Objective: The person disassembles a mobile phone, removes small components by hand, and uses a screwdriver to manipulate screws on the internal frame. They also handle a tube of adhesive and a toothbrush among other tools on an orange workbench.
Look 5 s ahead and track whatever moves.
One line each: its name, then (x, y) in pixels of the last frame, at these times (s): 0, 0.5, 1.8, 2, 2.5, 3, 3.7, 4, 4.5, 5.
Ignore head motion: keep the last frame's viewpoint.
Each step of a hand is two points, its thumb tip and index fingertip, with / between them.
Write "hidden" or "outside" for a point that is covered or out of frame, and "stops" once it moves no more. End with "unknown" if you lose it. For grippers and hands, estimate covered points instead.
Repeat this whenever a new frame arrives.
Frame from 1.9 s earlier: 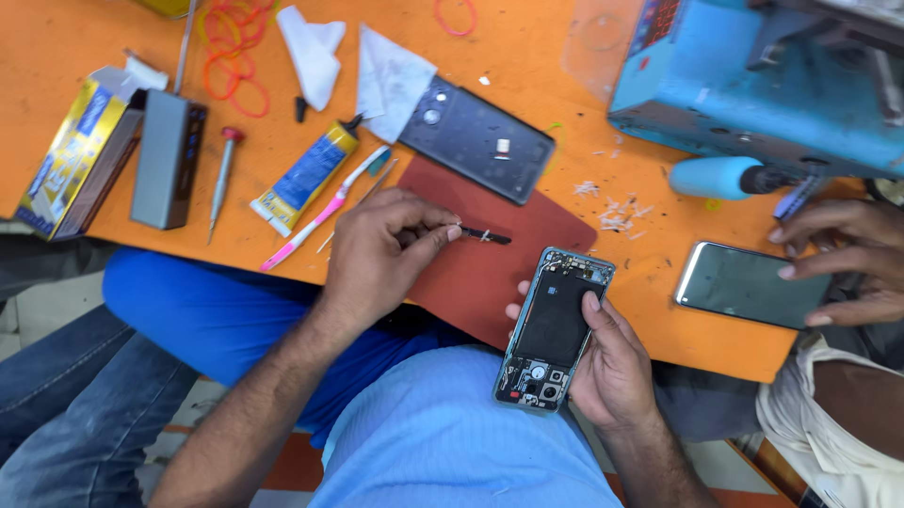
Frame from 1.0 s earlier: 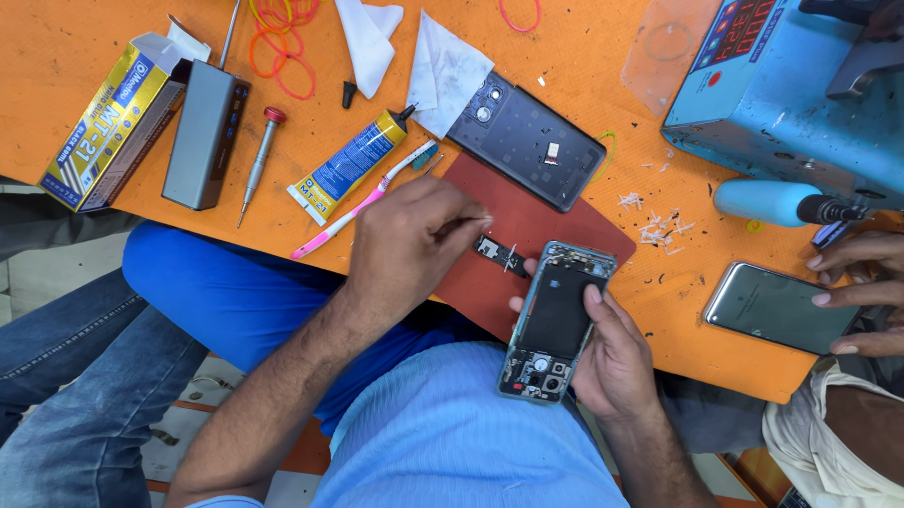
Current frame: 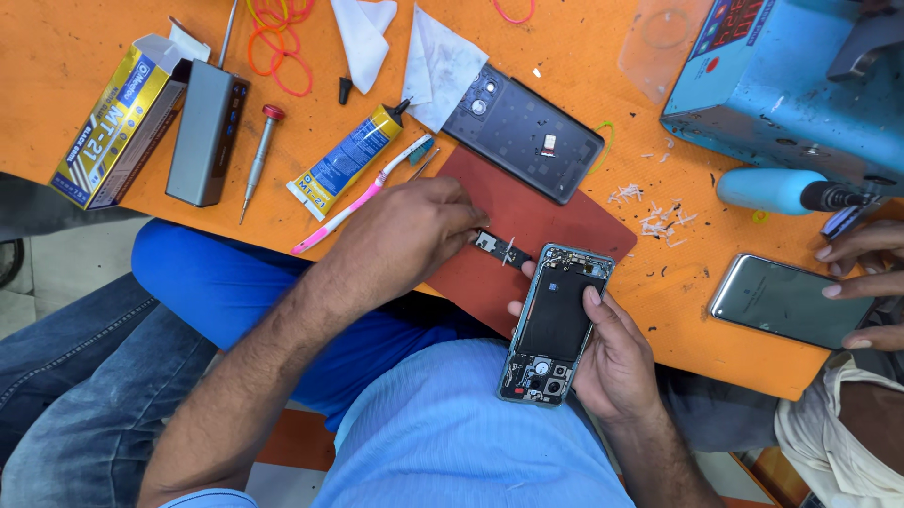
opened smartphone with exposed internals: (557, 325) (552, 323) (553, 327) (554, 330) (568, 324) (578, 328) (576, 333) (566, 337) (576, 332) (562, 341)
small black phone speaker module: (501, 250) (502, 246) hidden hidden (527, 259) (521, 252) (510, 241) (504, 234) (504, 234) (523, 253)
left hand: (468, 238)/(479, 223) (492, 215)/(482, 203) (600, 214)/(610, 196) (611, 204)/(635, 185) (496, 274)/(510, 260) (560, 244)/(564, 225) (594, 235)/(598, 209) (565, 320)/(565, 280) (559, 390)/(561, 374) (495, 263)/(521, 233)
right hand: (597, 288)/(553, 262) (589, 288)/(550, 263) (592, 288)/(549, 275) (595, 290)/(551, 274) (608, 289)/(566, 261) (620, 294)/(577, 265) (620, 307)/(576, 281) (608, 315)/(574, 290) (638, 310)/(574, 294) (550, 367)/(554, 301)

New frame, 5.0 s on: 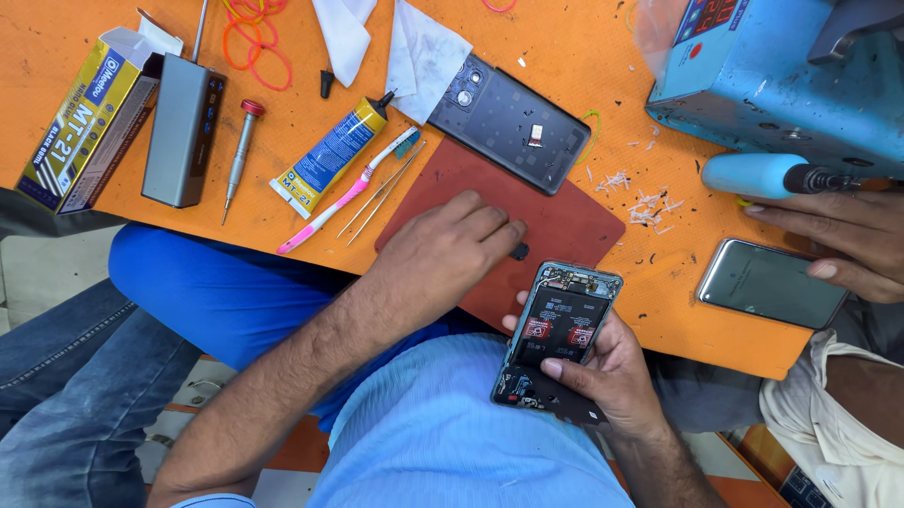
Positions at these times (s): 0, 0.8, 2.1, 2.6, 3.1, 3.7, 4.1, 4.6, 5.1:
opened smartphone with exposed internals: (557, 336) (552, 334) (578, 357) (577, 368) (571, 378) (569, 365) (553, 365) (548, 363) (557, 368)
small black phone speaker module: (517, 250) (448, 213) hidden hidden hidden hidden (575, 261) (587, 298) (620, 335)
left hand: (488, 260)/(513, 229) (429, 241)/(435, 217) (567, 355)/(587, 317) (561, 378)/(589, 336) (545, 369)/(581, 339) (552, 366)/(558, 337) (520, 283)/(535, 264) (531, 327)/(534, 288) (543, 358)/(562, 332)
right hand: (546, 362)/(548, 295) (540, 360)/(542, 292) (614, 334)/(560, 315) (616, 343)/(565, 330) (613, 354)/(569, 344) (576, 354)/(556, 328) (581, 350)/(549, 315) (572, 353)/(551, 320) (582, 366)/(556, 316)

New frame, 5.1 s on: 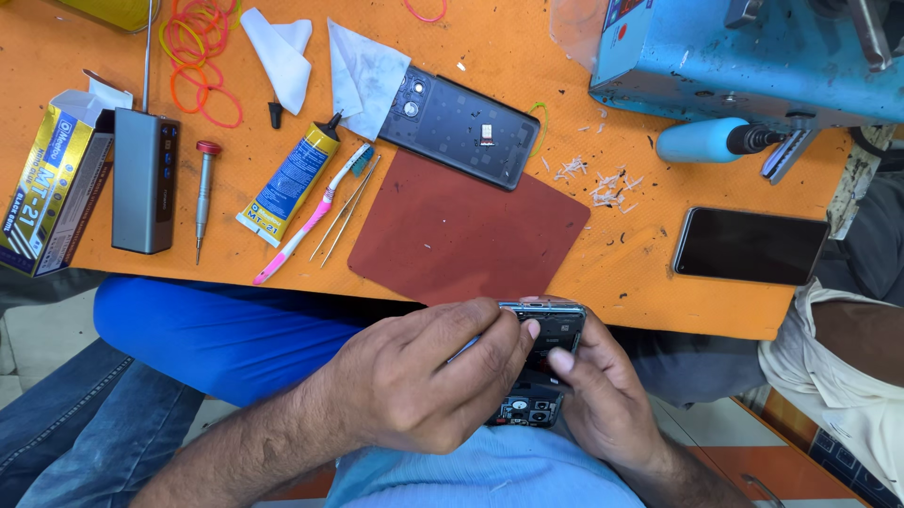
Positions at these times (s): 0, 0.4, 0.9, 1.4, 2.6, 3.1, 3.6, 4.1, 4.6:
opened smartphone with exposed internals: (540, 363) (542, 370) (547, 375) (538, 384) (546, 394) (551, 402) (551, 398) (548, 399) (542, 400)
small black phone speaker module: (548, 322) (546, 335) (552, 344) hidden hidden hidden hidden hidden hidden
left hand: (508, 354)/(520, 326) (501, 370)/(515, 334) (508, 371)/(531, 352) (525, 366)/(525, 309) (540, 405)/(526, 380) (546, 410)/(538, 372) (552, 427)/(538, 383) (548, 427)/(536, 383) (540, 426)/(523, 399)
right hand: (562, 357)/(533, 310) (584, 346)/(531, 334) (581, 351)/(540, 338) (581, 359)/(548, 346) (593, 379)/(563, 329) (603, 380)/(567, 343) (573, 387)/(558, 351) (582, 384)/(558, 354) (576, 382)/(563, 358)

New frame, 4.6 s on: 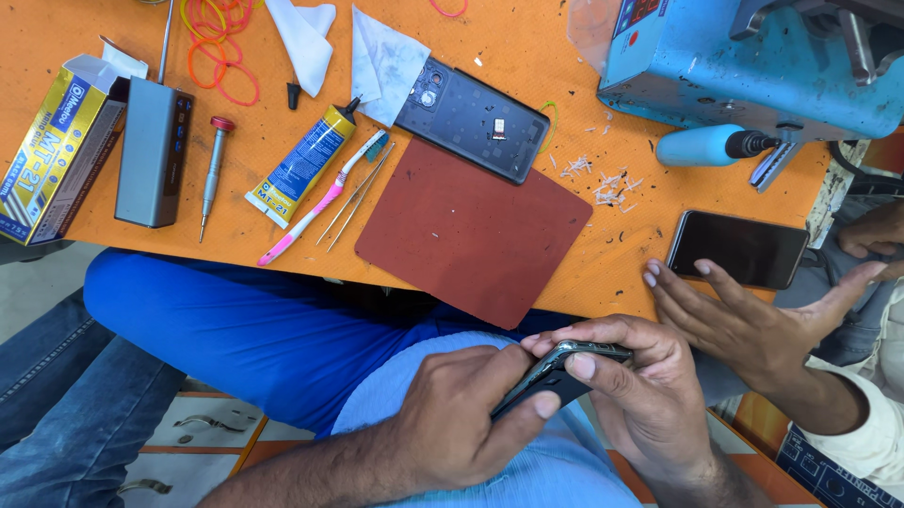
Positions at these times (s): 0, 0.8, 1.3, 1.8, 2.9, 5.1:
opened smartphone with exposed internals: (548, 378) (561, 375) (564, 377) (556, 376) (555, 400) (507, 314)
left hand: (548, 401)/(530, 377) (564, 394)/(538, 382) (567, 398)/(534, 393) (552, 388)/(525, 382) (541, 380)/(523, 382) (444, 302)/(467, 285)
right hand: (581, 362)/(569, 339) (579, 374)/(563, 350) (581, 380)/(566, 357) (582, 383)/(564, 320) (621, 392)/(588, 309) (542, 327)/(537, 301)

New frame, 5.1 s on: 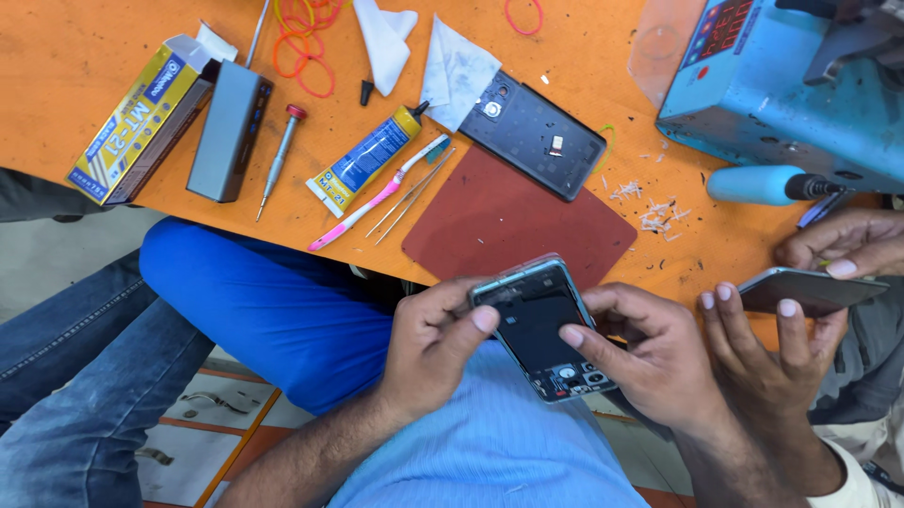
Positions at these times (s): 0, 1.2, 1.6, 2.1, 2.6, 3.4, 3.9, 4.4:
opened smartphone with exposed internals: (541, 329) (579, 333) (544, 285) (556, 272) (553, 268) (533, 256) (555, 261) (555, 261)
silver precision screwdriver with red cap: (278, 159) (278, 159) (278, 159) (278, 159) (278, 159) (278, 159) (258, 84) (430, 239)
left hand: (485, 310)/(507, 296) (498, 347)/(514, 316) (484, 328)/(454, 253) (474, 285)/(483, 257) (494, 295)/(502, 264) (348, 205)/(341, 169) (253, 145)/(241, 70) (440, 240)/(435, 221)
right hand: (572, 346)/(569, 319) (596, 367)/(587, 348) (561, 288)/(562, 262) (564, 266)/(567, 240) (562, 266)/(570, 233) (535, 278)/(513, 246) (536, 287)/(510, 260) (534, 290)/(507, 259)

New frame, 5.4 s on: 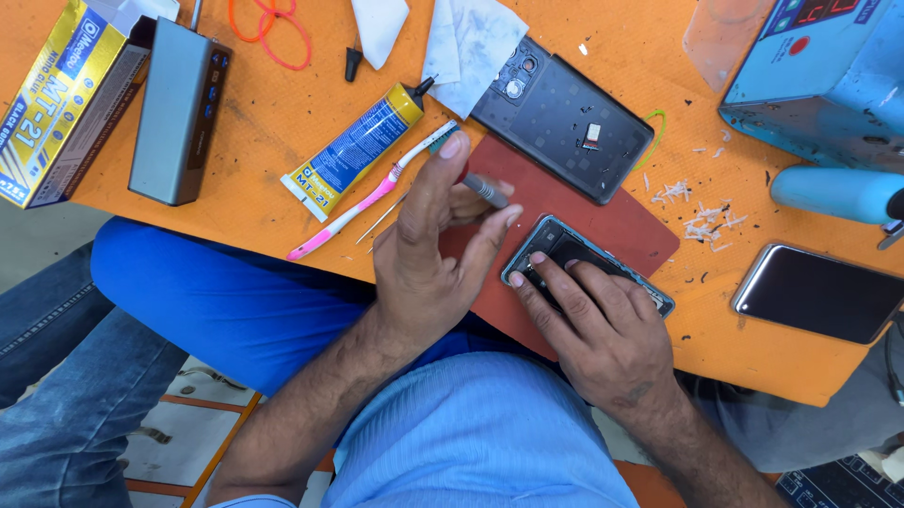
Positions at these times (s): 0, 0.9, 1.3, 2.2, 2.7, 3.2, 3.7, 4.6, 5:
opened smartphone with exposed internals: (586, 277) (578, 274) (562, 271) (584, 304) (536, 379) (560, 419) (569, 430) stops
silver precision screwdriver with red cap: (483, 189) (455, 223) (452, 207) stops
left hand: (504, 211)/(446, 143) (461, 246)/(444, 147) (488, 259)/(475, 222) (530, 314)/(532, 287) (524, 339)/(534, 312) (562, 393)/(567, 370) (570, 407)/(576, 380) (572, 416)/(577, 384) (569, 406)/(572, 380)
right hand: (550, 314)/(521, 274) (560, 279)/(538, 243) (571, 297)/(572, 248) (598, 343)/(616, 312) (538, 422)/(539, 356) (608, 393)/(557, 347) (613, 403)/(566, 361) (614, 409)/(568, 374) (607, 401)/(563, 364)

